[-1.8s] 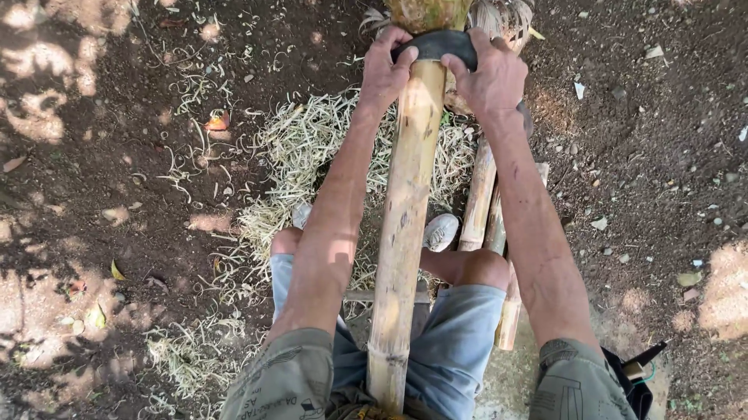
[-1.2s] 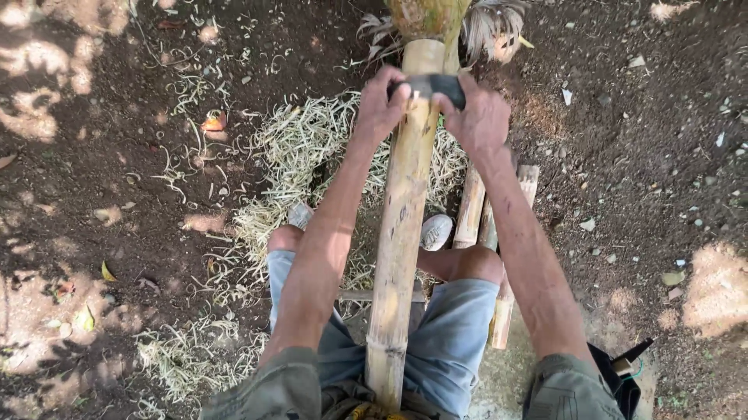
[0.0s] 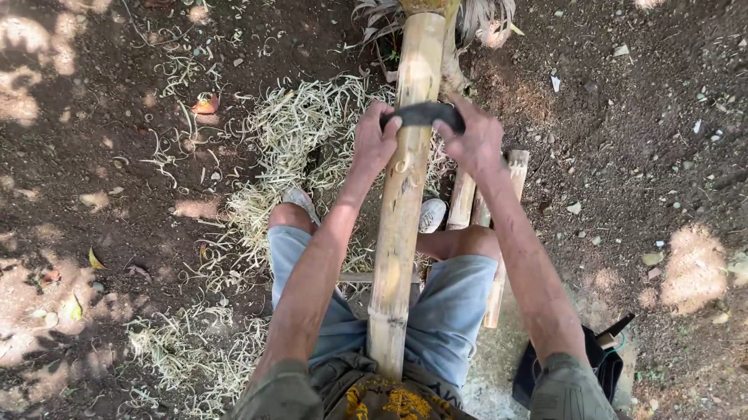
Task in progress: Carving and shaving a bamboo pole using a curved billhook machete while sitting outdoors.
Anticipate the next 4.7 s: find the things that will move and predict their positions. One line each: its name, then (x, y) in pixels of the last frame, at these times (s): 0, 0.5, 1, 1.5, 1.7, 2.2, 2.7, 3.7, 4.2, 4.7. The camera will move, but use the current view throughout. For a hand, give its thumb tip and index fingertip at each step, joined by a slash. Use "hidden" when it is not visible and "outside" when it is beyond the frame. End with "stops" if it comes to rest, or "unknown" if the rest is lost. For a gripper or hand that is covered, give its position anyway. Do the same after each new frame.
curved billhook machete: (432, 112) (444, 67) (434, 133) (446, 64) (443, 94) (438, 104) (441, 77) (445, 87) (442, 91) (446, 83)
left hand: (397, 120)/(395, 123) (404, 71)/(402, 72) (394, 140)/(392, 141) (407, 64)/(401, 62) (403, 93)/(401, 95) (395, 107)/(393, 108) (403, 74)/(400, 73) (405, 81)/(401, 83) (401, 87)/(398, 89) (411, 73)/(405, 67)
right hand: (440, 122)/(448, 96) (447, 77)/(465, 61) (437, 144)/(454, 132) (453, 78)/(468, 66) (451, 96)/(466, 94) (444, 116)/(457, 105) (451, 89)/(468, 82) (453, 101)/(467, 109) (447, 104)/(460, 110) (452, 96)/(463, 105)

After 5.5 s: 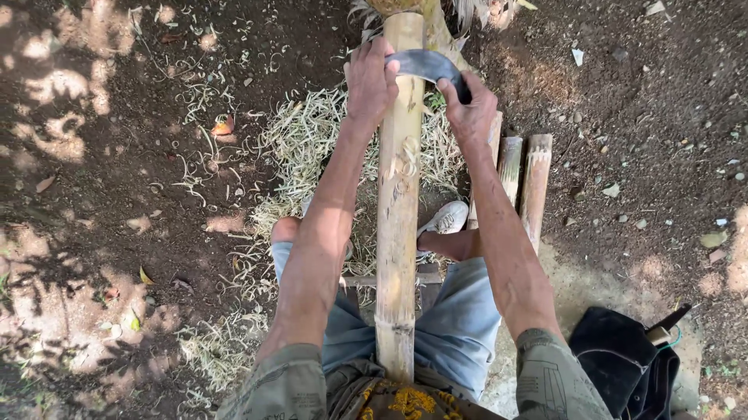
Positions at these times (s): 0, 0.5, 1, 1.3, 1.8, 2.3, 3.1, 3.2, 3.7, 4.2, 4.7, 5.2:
curved billhook machete: (432, 65) (430, 139) (439, 56) (438, 79) (431, 158) (515, 197) (507, 211) (507, 207) (459, 183) (470, 184) (472, 187) (463, 188)
long thick bamboo pole: (399, 195) (399, 195) (399, 195) (399, 195) (399, 195) (400, 212) (411, 212) (414, 211) (400, 206) (396, 200) (399, 197) (416, 195)
left hand: (394, 65)/(389, 52) (390, 134)/(387, 125) (399, 56)/(396, 35) (403, 73)/(396, 58) (394, 154)/(391, 148) (413, 175)/(393, 141) (373, 276)/(373, 264) (387, 265)/(399, 260) (392, 268)/(404, 261) (399, 277)/(388, 257) (397, 279)/(391, 261) (416, 290)/(400, 267)
right hand: (438, 81)/(451, 87) (433, 144)/(447, 148) (444, 76)/(453, 81) (442, 96)/(451, 96) (436, 170)/(448, 175) (510, 217)/(501, 226) (512, 218)/(502, 229) (509, 215)/(498, 226) (464, 190)/(458, 205) (472, 193)/(463, 207) (471, 201)/(463, 215) (464, 192)/(457, 209)

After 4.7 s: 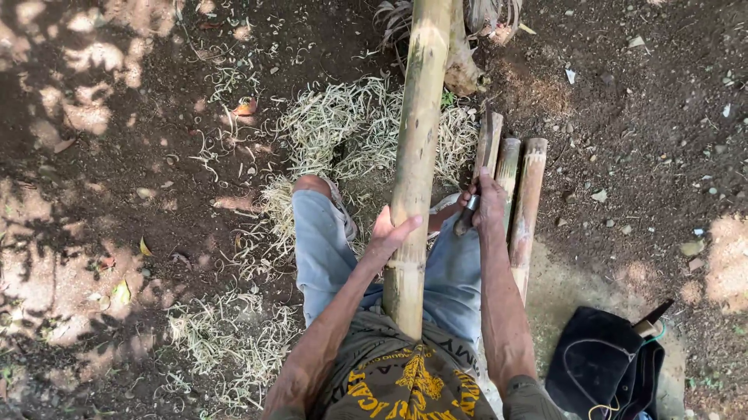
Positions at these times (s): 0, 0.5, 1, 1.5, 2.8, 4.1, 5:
curved billhook machete: (486, 154) (479, 152) (503, 175) (478, 89) outside outside (454, 15)
left hand: (418, 219)/(409, 210) (434, 233)/(417, 219) (422, 263)/(408, 247) (408, 184)/(386, 160) (432, 1)/outside (421, 0)/outside (418, 21)/(418, 12)
right hand: (484, 167)/(476, 182) (479, 156)/(471, 173) (501, 193)/(494, 206) (489, 108)/(484, 128) (451, 11)/outside (454, 17)/(476, 16) (451, 19)/(473, 13)

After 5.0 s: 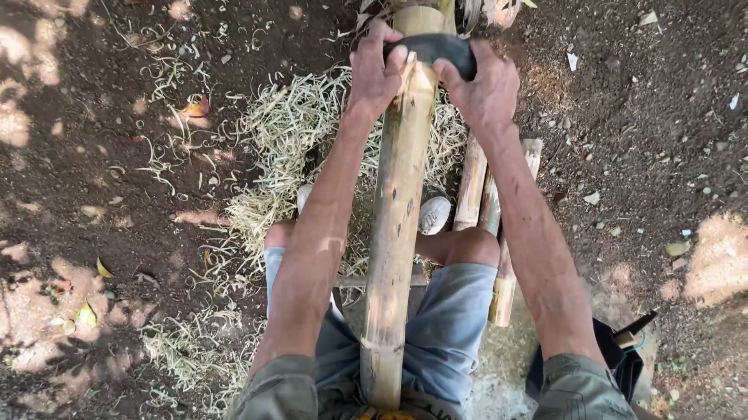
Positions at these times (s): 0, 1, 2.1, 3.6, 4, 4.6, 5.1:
curved billhook machete: (442, 49) (440, 8) (434, 53) (450, 21) (444, 57) (455, 32) (455, 64)
left hand: (399, 50)/(399, 40) (401, 14)/outside (395, 55)/(396, 54) (405, 28)/(398, 18) (390, 65)/(393, 53) (406, 32)/(403, 20) (401, 71)/(398, 59)
right hand: (439, 60)/(466, 52) (441, 28)/(468, 15) (433, 63)/(460, 52) (441, 38)/(477, 25) (443, 61)/(470, 62) (444, 47)/(473, 43) (442, 76)/(471, 79)

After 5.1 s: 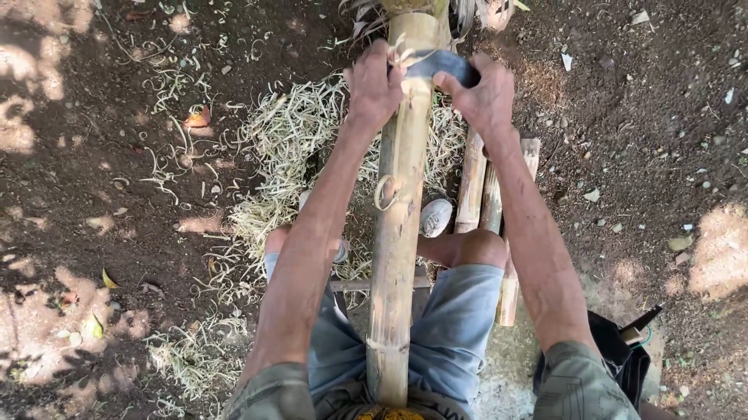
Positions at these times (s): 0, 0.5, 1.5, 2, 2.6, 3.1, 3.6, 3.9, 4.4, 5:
curved billhook machete: (446, 64) (453, 42) (437, 108) (434, 144) (437, 93) (437, 60) (428, 129) (425, 151) (434, 67) (432, 91)
left hand: (394, 73)/(391, 61) (406, 38)/outside (398, 104)/(393, 99) (389, 145)/(394, 144) (393, 81)/(398, 80) (397, 60)/(396, 52) (391, 129)/(390, 128) (386, 154)/(385, 158) (393, 68)/(388, 62) (390, 88)/(385, 89)
right hand: (434, 77)/(463, 78) (436, 50)/(471, 63) (425, 120)/(453, 127) (431, 156)/(455, 150) (425, 109)/(460, 107) (426, 74)/(458, 78) (419, 138)/(447, 134) (418, 163)/(450, 158) (426, 79)/(453, 65) (425, 107)/(450, 99)

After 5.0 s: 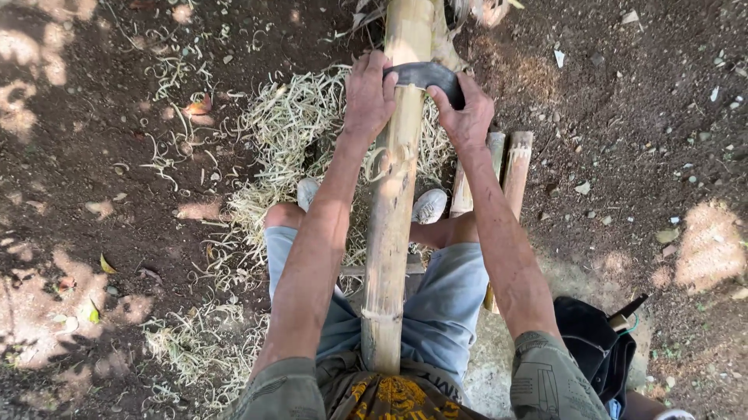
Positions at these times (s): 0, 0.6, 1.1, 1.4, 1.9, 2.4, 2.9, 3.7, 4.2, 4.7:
curved billhook machete: (432, 76) (428, 96) (428, 61) (425, 82) (422, 130) (427, 44) (419, 99) (429, 51) (419, 89) (412, 153)
left hand: (393, 73)/(388, 73) (387, 96)/(385, 98) (388, 60)/(384, 60) (387, 80)/(380, 77) (380, 134)/(377, 138) (386, 53)/(383, 52) (382, 102)/(381, 106) (388, 60)/(385, 61) (384, 96)/(379, 99) (379, 158)/(375, 159)
right hand: (426, 90)/(449, 84) (428, 105)/(452, 97) (430, 71)/(450, 66) (427, 91)/(447, 88) (417, 140)/(441, 132) (425, 60)/(451, 51) (419, 109)/(443, 102) (428, 63)/(453, 57) (417, 103)/(443, 97) (418, 166)/(438, 163)

